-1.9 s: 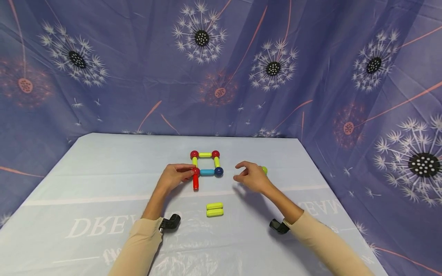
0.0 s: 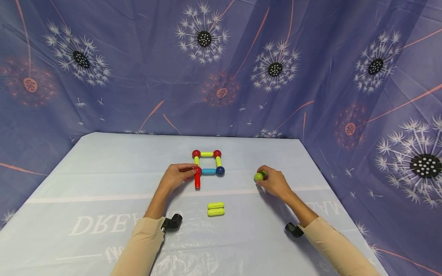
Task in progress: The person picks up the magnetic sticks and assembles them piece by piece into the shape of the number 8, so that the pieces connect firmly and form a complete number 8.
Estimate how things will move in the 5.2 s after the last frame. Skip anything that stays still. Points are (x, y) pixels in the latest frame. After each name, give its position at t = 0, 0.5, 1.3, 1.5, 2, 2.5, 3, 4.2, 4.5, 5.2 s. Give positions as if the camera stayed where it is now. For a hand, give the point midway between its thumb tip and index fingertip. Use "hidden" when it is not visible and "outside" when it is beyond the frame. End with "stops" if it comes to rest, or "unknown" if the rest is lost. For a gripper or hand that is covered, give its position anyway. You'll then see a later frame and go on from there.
green magnetic ball: (258, 177) (253, 177) (231, 179) (225, 180) (211, 185) (204, 191) (200, 195) (198, 193) stops
right hand: (258, 178) (252, 177) (229, 181) (223, 182) (209, 187) (202, 194) (198, 197) (195, 196) stops

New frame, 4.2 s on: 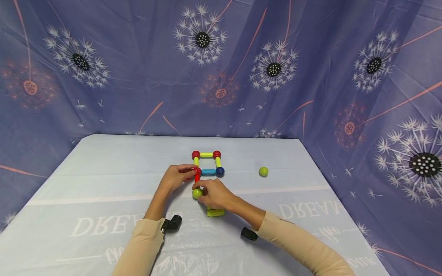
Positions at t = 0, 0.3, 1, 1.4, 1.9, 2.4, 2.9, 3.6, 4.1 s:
left hand: (194, 171) (194, 171) (194, 169) (194, 169) (194, 169) (195, 182) (198, 189) stops
right hand: (195, 196) (195, 196) (194, 195) (196, 194) (210, 192) (218, 199) (216, 205) (215, 210) (214, 211)

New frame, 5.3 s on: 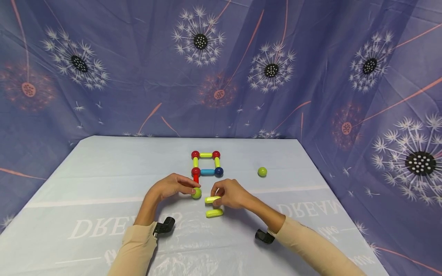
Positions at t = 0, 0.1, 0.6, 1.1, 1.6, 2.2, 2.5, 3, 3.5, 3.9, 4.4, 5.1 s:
right hand: (213, 204) (212, 202) (209, 198) (208, 195) (208, 195) (208, 195) (212, 190) (234, 177) (254, 171) (263, 169) stops

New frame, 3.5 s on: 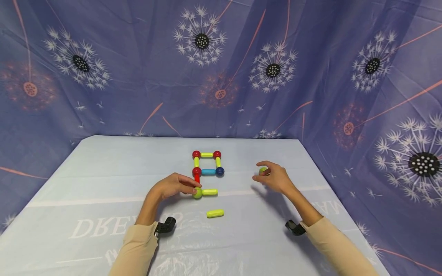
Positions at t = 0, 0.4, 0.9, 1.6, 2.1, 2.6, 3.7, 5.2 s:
green magnetic ball: (263, 172) (263, 172) (263, 172) (262, 172) (261, 172) (257, 173) (233, 185) (223, 191)
right hand: (256, 172) (264, 169) (262, 170) (261, 171) (261, 172) (257, 173) (231, 187) (220, 193)

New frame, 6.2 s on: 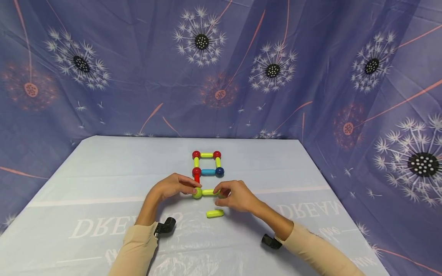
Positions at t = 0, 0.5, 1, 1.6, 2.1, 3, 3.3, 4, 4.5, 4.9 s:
yellow-green magnetic stick: (215, 214) (215, 214) (215, 213) (215, 205) (219, 187) (222, 176) (222, 177) stops
right hand: (214, 201) (212, 216) (213, 217) (212, 208) (215, 189) (220, 176) stops

